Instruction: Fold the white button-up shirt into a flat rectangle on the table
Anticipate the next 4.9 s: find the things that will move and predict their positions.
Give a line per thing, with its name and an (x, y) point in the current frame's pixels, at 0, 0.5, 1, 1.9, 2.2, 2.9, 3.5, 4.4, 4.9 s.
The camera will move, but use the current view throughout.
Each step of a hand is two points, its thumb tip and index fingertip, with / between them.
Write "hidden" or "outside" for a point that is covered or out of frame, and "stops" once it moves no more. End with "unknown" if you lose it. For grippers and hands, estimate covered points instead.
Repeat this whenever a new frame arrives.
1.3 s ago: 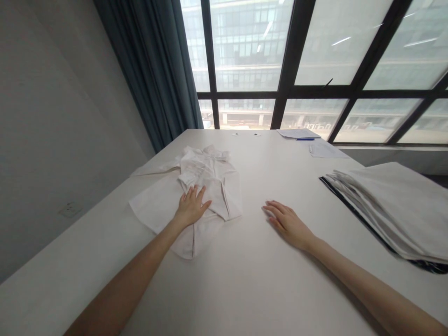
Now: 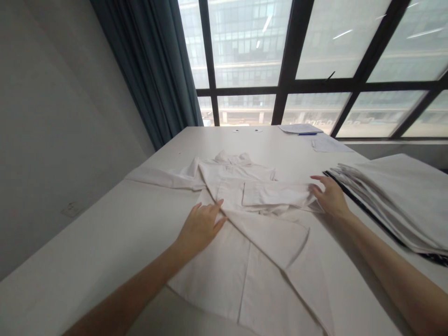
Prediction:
white button-up shirt: (246, 217) (246, 213) (246, 207) (244, 212) stops
left hand: (224, 217)/(223, 202) (212, 205)/(211, 189) (208, 214)/(207, 199) (198, 210)/(200, 200) (199, 213)/(201, 202) (186, 193)/(186, 191) (194, 190)/(192, 190) unknown
right hand: (314, 185)/(310, 178) (276, 202)/(270, 192) (293, 181)/(288, 175) (348, 271)/(332, 259) unknown

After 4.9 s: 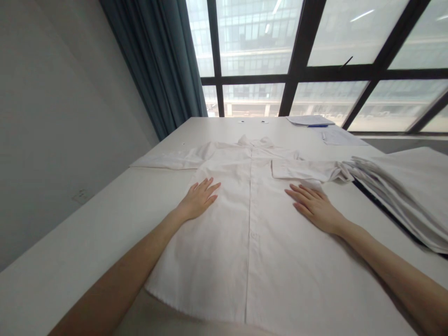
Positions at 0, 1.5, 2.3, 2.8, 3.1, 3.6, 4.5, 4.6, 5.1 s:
left hand: (215, 196)/(220, 185) (238, 189)/(236, 176) (250, 200)/(248, 184) (248, 198)/(252, 185) stops
right hand: (294, 204)/(286, 192) (267, 192)/(261, 182) (266, 196)/(259, 187) unknown

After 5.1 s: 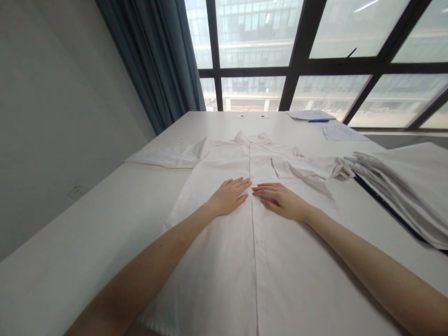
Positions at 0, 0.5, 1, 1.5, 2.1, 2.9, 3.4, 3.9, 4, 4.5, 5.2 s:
white button-up shirt: (253, 205) (253, 205) (253, 205) (251, 207) (251, 205) (252, 205) (253, 198) (252, 190) (251, 188) (252, 181) (253, 187)
left hand: (247, 195)/(253, 184) (247, 195)/(253, 184) (247, 195)/(253, 184) (247, 195)/(253, 185) (246, 195)/(254, 185) (257, 191)/(255, 175) (260, 170)/(255, 159) (242, 159)/(238, 152) (238, 157)/(233, 150) (226, 149)/(221, 144) (247, 167)/(246, 158)
right hand: (263, 202)/(251, 196) (263, 201)/(252, 197) (263, 202)/(252, 197) (264, 212)/(252, 199) (276, 253)/(254, 240) (279, 272)/(253, 249) (282, 271)/(254, 252) (282, 266)/(255, 246) (282, 265)/(256, 245) (279, 258)/(258, 247) (294, 219)/(277, 204)

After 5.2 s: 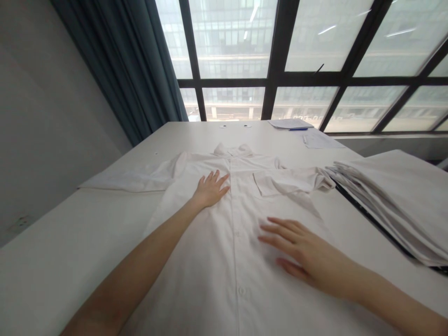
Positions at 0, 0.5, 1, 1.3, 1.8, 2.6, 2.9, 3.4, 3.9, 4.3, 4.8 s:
white button-up shirt: (232, 216) (232, 222) (231, 240) (232, 235) stops
left hand: (228, 187)/(227, 176) (223, 183)/(227, 177) (228, 225)/(239, 208) (209, 229)/(220, 205) (221, 289)/(228, 277) (178, 219)/(171, 224) (170, 219)/(163, 224) (182, 221)/(181, 218) (187, 216)/(184, 215) (204, 240)/(200, 230) (178, 279)/(205, 228)
right hand: (280, 260)/(259, 240) (284, 172)/(281, 174) (251, 297)/(240, 301) (287, 200)/(279, 189) (299, 192)/(297, 188) (302, 198)/(295, 192) (301, 193)/(300, 190) (301, 191)/(299, 191) (294, 196)/(287, 194) (303, 190)/(297, 189) (295, 195)/(287, 191)

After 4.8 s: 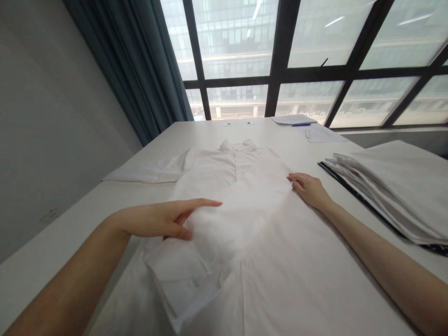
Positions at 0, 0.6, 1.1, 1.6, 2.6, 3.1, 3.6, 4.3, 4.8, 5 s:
white button-up shirt: (238, 215) (239, 214) (239, 214) (238, 214) (236, 204) stops
left hand: (194, 237)/(214, 205) (223, 270)/(222, 265) (221, 246)/(211, 246) (205, 236)/(201, 229) (242, 255)/(259, 237) (247, 261)/(258, 237) (250, 272)/(259, 239) (215, 209)/(214, 211) stops
right hand: (294, 182)/(287, 180) (294, 185)/(285, 179) (293, 183)/(285, 181) (294, 185)/(286, 180) (257, 172)/(255, 164) (260, 159)/(262, 154) (257, 162)/(256, 158) (280, 159)/(281, 160) stops

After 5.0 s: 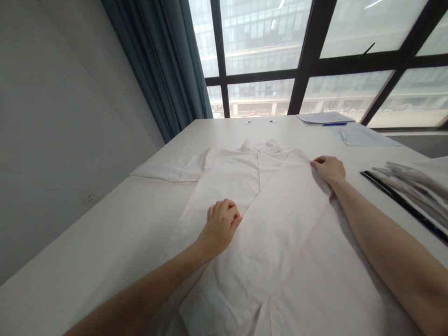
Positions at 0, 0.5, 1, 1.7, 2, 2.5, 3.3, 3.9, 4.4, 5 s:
white button-up shirt: (261, 216) (261, 216) (261, 215) (260, 213) (260, 215) (261, 219) (264, 229) (264, 240) (263, 238) (263, 236)
left hand: (239, 217)/(238, 221) (239, 217)/(239, 219) (248, 236)/(257, 215) (255, 253)/(262, 224) unknown
right hand: (312, 163)/(313, 163) (312, 161)/(312, 158) (283, 169)/(284, 162) (290, 160)/(292, 154) (283, 173)/(280, 161) (314, 191)/(310, 179) (319, 191)/(314, 182) (294, 319)/(278, 316) outside outside

